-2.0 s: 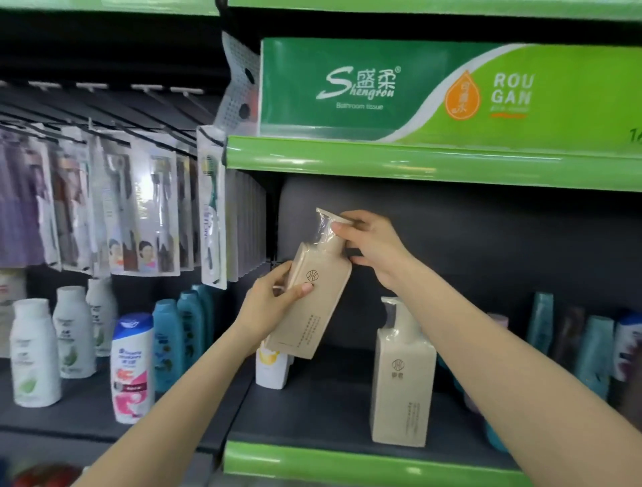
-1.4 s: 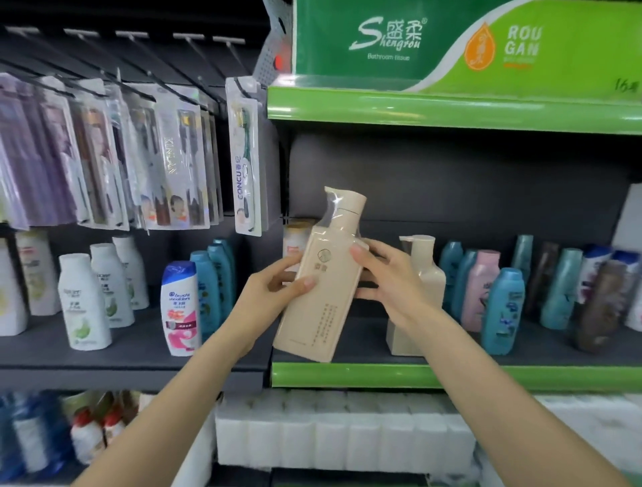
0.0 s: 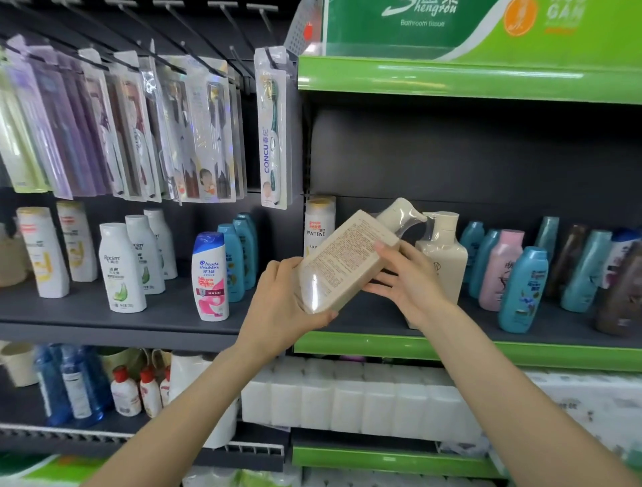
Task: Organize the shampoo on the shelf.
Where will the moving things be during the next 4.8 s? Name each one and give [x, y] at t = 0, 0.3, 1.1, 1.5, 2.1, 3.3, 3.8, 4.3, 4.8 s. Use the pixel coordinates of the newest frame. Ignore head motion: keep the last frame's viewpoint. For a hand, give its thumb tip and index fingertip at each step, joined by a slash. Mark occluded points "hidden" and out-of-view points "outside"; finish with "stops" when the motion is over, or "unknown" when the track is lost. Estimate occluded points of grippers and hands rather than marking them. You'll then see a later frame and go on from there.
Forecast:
large beige pump bottle: [349, 261] [346, 253] [345, 240] [358, 228] [400, 210] [406, 237] stops
left hand: [337, 311]/[309, 255] [334, 309]/[304, 251] [334, 279]/[325, 251] [371, 224]/[350, 196] [401, 211]/[389, 188] [394, 221]/[392, 212] [362, 201]/[361, 191] [321, 241]/[307, 215] [323, 256]/[309, 220]
right hand: [375, 244]/[370, 238] [371, 241]/[365, 233] [370, 203]/[361, 211] [363, 194]/[376, 195] [419, 163]/[418, 157] [405, 203]/[407, 194] [372, 175]/[370, 171] [320, 226]/[328, 211] [315, 228]/[325, 222]

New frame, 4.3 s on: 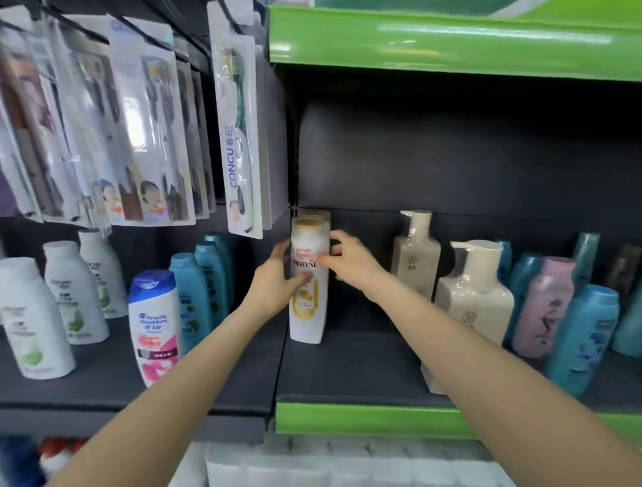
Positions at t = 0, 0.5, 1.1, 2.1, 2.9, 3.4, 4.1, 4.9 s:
white and gold Pantene bottle: [309, 281] [309, 294] [321, 291] [313, 295] [331, 284] [314, 293] [309, 290] [304, 303]
left hand: [312, 274]/[293, 239] [314, 297]/[296, 247] [322, 338]/[302, 267] [284, 329]/[295, 314] [310, 327]/[303, 276] [328, 327]/[302, 271] [314, 295]/[296, 240] [313, 283]/[305, 223]
right hand: [310, 255]/[321, 233] [304, 261]/[316, 250] [331, 251]/[339, 259] [338, 268]/[336, 267] [334, 257]/[337, 249] [319, 262]/[324, 238] [313, 269]/[315, 238] [323, 255]/[319, 244]

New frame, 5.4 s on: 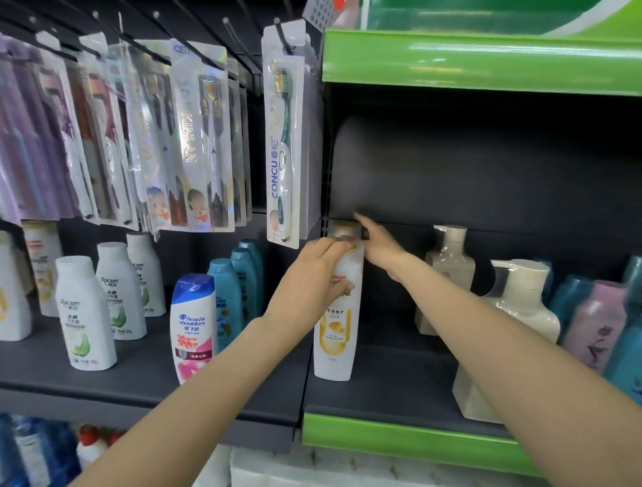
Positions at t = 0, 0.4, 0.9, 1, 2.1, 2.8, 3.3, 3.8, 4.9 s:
white and gold Pantene bottle: [344, 269] [343, 269] [383, 310] [388, 313] [382, 340] [379, 307] [373, 302] [418, 300] [378, 276]
left hand: [353, 279]/[354, 236] [352, 279]/[352, 237] [350, 279]/[353, 237] [350, 278]/[353, 238] [394, 370]/[391, 325] [369, 344]/[375, 320] [356, 325]/[372, 317] [421, 349]/[409, 283] [346, 269]/[355, 233]
right hand: [339, 236]/[353, 209] [336, 234]/[349, 227] [375, 250]/[393, 242] [384, 246]/[400, 237] [420, 276]/[390, 268] [406, 266]/[397, 261] [400, 275]/[391, 263] [416, 244]/[419, 245] [367, 248]/[382, 230]

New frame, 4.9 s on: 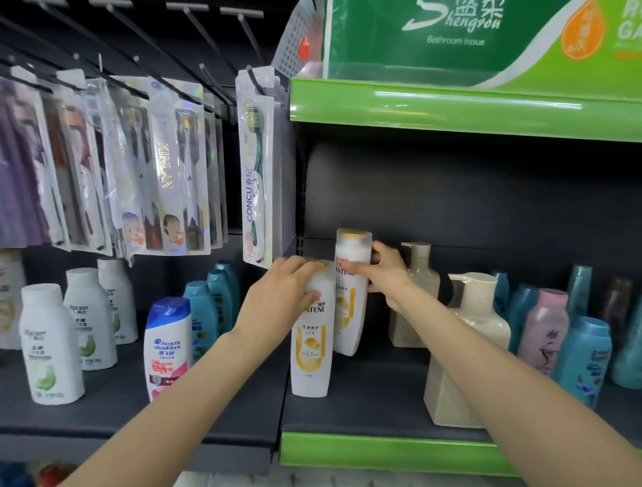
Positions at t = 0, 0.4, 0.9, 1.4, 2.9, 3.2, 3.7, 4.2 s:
white and gold Pantene bottle: [313, 329] [311, 326] [313, 326] [314, 326] [300, 325] stops
white and gold Pantene bottle: [350, 292] [325, 285] [319, 284] [318, 283] [287, 293] stops
white and pink Head & Shoulders bottle with blue cap: [169, 351] [169, 351] [169, 351] [169, 351] [176, 354] [180, 354] [188, 337] [186, 349]
left hand: [319, 287]/[327, 252] [314, 296]/[318, 261] [317, 298]/[316, 261] [317, 298]/[319, 260] [144, 347]/[144, 308] [148, 349]/[155, 301] [151, 386]/[149, 316] [121, 391]/[137, 360]
right hand: [339, 266]/[353, 248] [322, 270]/[325, 252] [316, 262]/[321, 237] [321, 264]/[327, 232] [167, 342]/[197, 303] [154, 332]/[176, 309] [169, 307]/[194, 312] [179, 306]/[203, 313]

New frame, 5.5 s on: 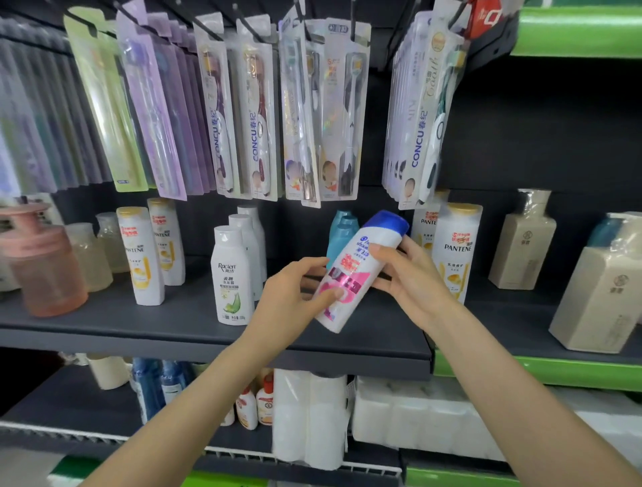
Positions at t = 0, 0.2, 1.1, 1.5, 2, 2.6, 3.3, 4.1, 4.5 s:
white and pink Head & Shoulders bottle with blue cap: [358, 271] [350, 271] [343, 284] [346, 283] [346, 282] [346, 284] [351, 291] stops
light blue shampoo bottle: [339, 258] [339, 258] [339, 258] [339, 258] [346, 258] [390, 276] [395, 268] [365, 259] [366, 256]
left hand: [342, 289]/[333, 253] [341, 274]/[337, 244] [340, 265]/[335, 237] [345, 254]/[340, 219] [348, 256]/[348, 231] [348, 257]/[347, 229] [383, 294]/[373, 264] [350, 306]/[333, 251] [352, 301]/[336, 249]
right hand: [367, 247]/[366, 233] [354, 251]/[354, 224] [348, 267]/[349, 239] [371, 243]/[362, 234] [349, 244]/[346, 223] [389, 245]/[388, 228] [434, 230]/[420, 231] [404, 245]/[394, 228] [414, 236]/[394, 222]

